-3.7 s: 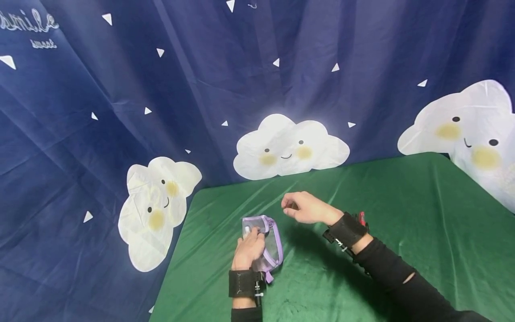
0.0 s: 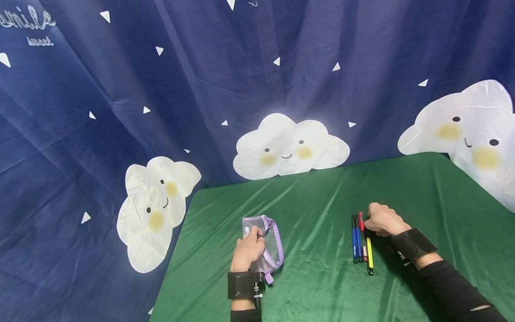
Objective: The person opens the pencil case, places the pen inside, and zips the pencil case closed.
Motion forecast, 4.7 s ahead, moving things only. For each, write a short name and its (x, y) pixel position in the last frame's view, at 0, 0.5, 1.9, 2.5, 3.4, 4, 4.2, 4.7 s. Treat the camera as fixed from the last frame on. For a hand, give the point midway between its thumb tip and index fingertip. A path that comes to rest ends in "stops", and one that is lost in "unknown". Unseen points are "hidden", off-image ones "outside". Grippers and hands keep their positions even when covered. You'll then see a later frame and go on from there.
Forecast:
yellow pen with black cap: (369, 248) (369, 247) (377, 224) (368, 204) (336, 183) (314, 191) (308, 194) (293, 201)
right hand: (373, 226) (370, 228) (374, 202) (369, 184) (340, 164) (316, 173) (309, 177) (294, 185)

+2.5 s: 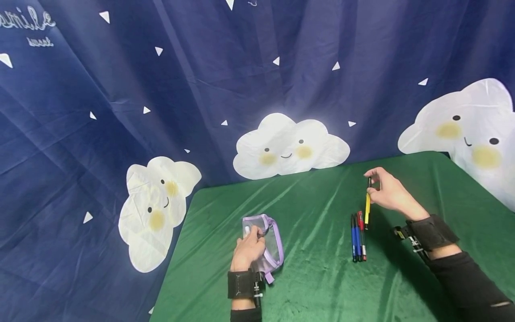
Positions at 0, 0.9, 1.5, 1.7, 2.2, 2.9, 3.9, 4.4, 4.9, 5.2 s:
yellow pen with black cap: (368, 203) (336, 183) (314, 190) (308, 194) (293, 200) (279, 219) (272, 240) (270, 245) hidden hidden
right hand: (369, 184) (340, 163) (316, 173) (309, 176) (294, 184) (280, 204) (272, 228) (271, 236) (266, 248) (268, 251)

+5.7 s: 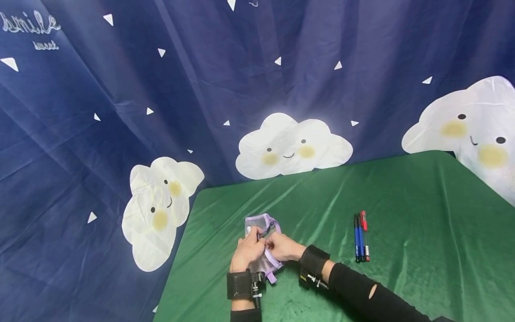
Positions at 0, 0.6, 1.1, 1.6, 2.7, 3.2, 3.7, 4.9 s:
right hand: (274, 253) (274, 259) (272, 262) (273, 261) (278, 216) (303, 188) (329, 176) (360, 194)

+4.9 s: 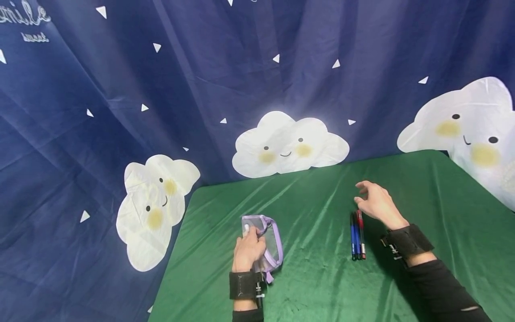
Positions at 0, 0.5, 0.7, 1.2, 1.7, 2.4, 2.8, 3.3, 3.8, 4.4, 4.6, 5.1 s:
clear pen with red cap: (361, 234) (361, 234) (361, 234) (363, 235) (366, 235) (374, 236) (379, 230) (367, 202) (342, 183) (316, 185) (309, 188) (292, 201)
right hand: (357, 193) (362, 208) (363, 212) (365, 219) (367, 221) (372, 220) (376, 211) (364, 179) (347, 162) (323, 167) (315, 170) (297, 183)

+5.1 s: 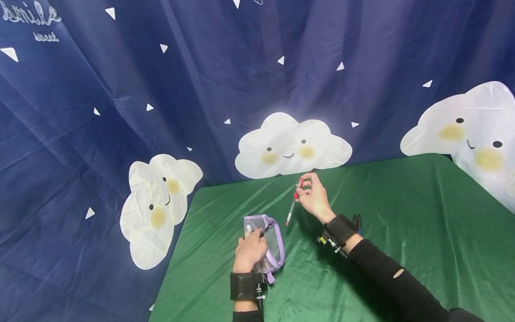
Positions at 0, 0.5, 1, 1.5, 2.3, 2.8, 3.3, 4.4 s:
clear pen with red cap: (295, 201) (280, 222) (275, 231) (272, 239) (269, 243) (267, 242) (267, 240) hidden
right hand: (299, 184) (283, 203) (275, 215) (272, 223) (267, 234) (266, 236) (265, 238) (266, 247)

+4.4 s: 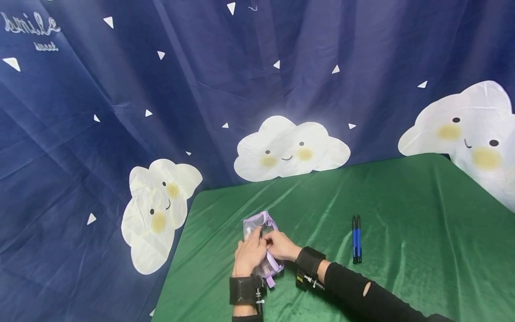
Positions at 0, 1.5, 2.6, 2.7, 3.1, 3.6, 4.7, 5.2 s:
blue pen with black cap: (359, 239) (359, 239) (359, 239) (359, 239) (359, 239) (358, 243) (344, 204) (322, 195)
right hand: (265, 249) (296, 208) (358, 214) (360, 219) (361, 228) (361, 227) (345, 185) (327, 176)

